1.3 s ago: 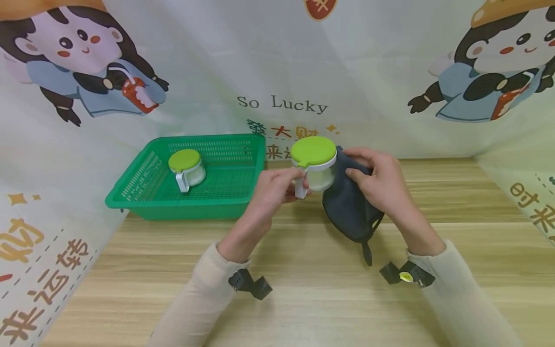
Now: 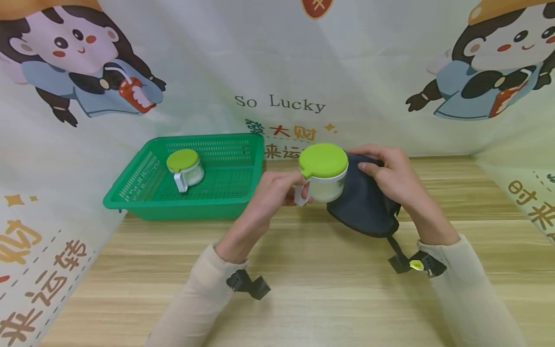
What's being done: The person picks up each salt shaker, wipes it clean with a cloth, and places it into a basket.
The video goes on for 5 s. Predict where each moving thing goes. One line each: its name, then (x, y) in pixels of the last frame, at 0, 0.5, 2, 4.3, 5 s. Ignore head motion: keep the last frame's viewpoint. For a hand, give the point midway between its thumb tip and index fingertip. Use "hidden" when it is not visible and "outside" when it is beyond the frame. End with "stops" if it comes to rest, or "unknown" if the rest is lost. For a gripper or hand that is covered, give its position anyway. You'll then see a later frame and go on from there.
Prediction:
salt shaker with green lid: (323, 173) (331, 183) (346, 204) (348, 205) (349, 207)
dark gray cleaning cloth: (364, 199) (369, 203) (385, 211) (378, 224) (378, 221)
left hand: (296, 188) (296, 191) (298, 200) stops
right hand: (340, 160) (341, 163) (342, 175) (333, 184) unknown

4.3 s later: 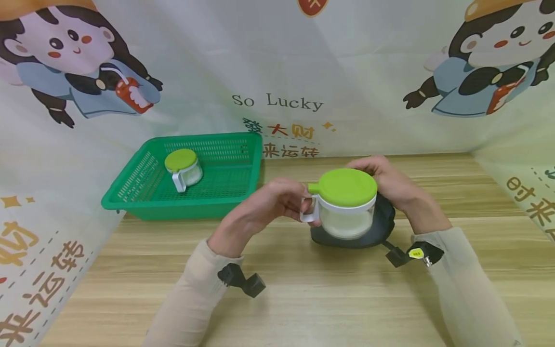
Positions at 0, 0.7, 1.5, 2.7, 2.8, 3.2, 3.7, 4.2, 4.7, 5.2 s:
salt shaker with green lid: (346, 203) (347, 205) (343, 201) (300, 158) (298, 157) (295, 156) (281, 145) (226, 145) (225, 159) (223, 165)
dark gray cleaning cloth: (376, 222) (376, 219) (376, 217) (339, 209) (337, 212) (333, 214) (363, 186) (383, 181) (383, 184) (386, 197)
left hand: (296, 201) (297, 202) (295, 198) (300, 173) (299, 172) (297, 171) (276, 162) (226, 152) (225, 159) (220, 171)

